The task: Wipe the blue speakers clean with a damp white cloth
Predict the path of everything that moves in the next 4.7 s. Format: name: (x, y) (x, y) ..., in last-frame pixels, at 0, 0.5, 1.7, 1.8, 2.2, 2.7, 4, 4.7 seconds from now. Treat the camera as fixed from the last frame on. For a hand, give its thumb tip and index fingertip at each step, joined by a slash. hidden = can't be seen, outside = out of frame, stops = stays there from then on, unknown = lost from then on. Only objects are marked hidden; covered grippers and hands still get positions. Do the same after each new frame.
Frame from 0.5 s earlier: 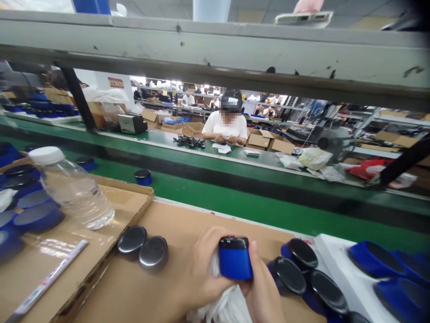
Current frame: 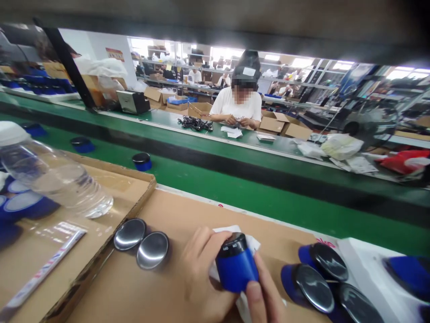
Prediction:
blue speaker with black top: (236, 263) (239, 265) (249, 287) (249, 287) (246, 290) (247, 295) (243, 292) (248, 296)
white cloth: (247, 269) (249, 282) (276, 276) (274, 275) (263, 294) (270, 304) (264, 307) (276, 309)
left hand: (232, 270)/(235, 237) (247, 292)/(236, 233) (249, 302)/(256, 246) (248, 302)/(253, 245) (258, 317)/(251, 247) (242, 316)/(261, 257) (239, 306)/(260, 261) (245, 310)/(260, 259)

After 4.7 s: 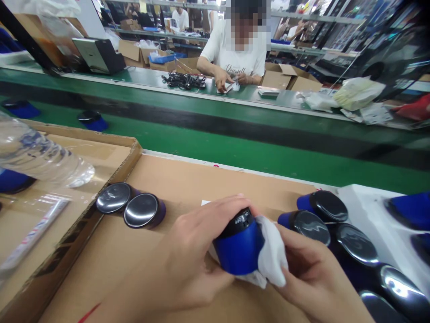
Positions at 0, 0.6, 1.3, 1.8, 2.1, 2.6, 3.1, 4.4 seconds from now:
blue speaker with black top: (239, 242) (239, 241) (232, 229) (241, 235) (236, 231) (252, 235) (231, 227) (244, 253)
white cloth: (270, 252) (267, 250) (262, 237) (272, 234) (259, 237) (224, 252) hidden (279, 289)
left hand: (237, 254)/(254, 206) (227, 251)/(251, 205) (232, 251)/(242, 191) (238, 250)/(246, 196) (233, 249)/(244, 195) (234, 253)/(238, 193) (225, 241)/(227, 196) (220, 202)/(230, 204)
right hand: (249, 268)/(255, 213) (246, 251)/(238, 217) (253, 242)/(234, 217) (248, 232)/(235, 228) (240, 236)/(239, 215) (263, 216)/(240, 213) unknown

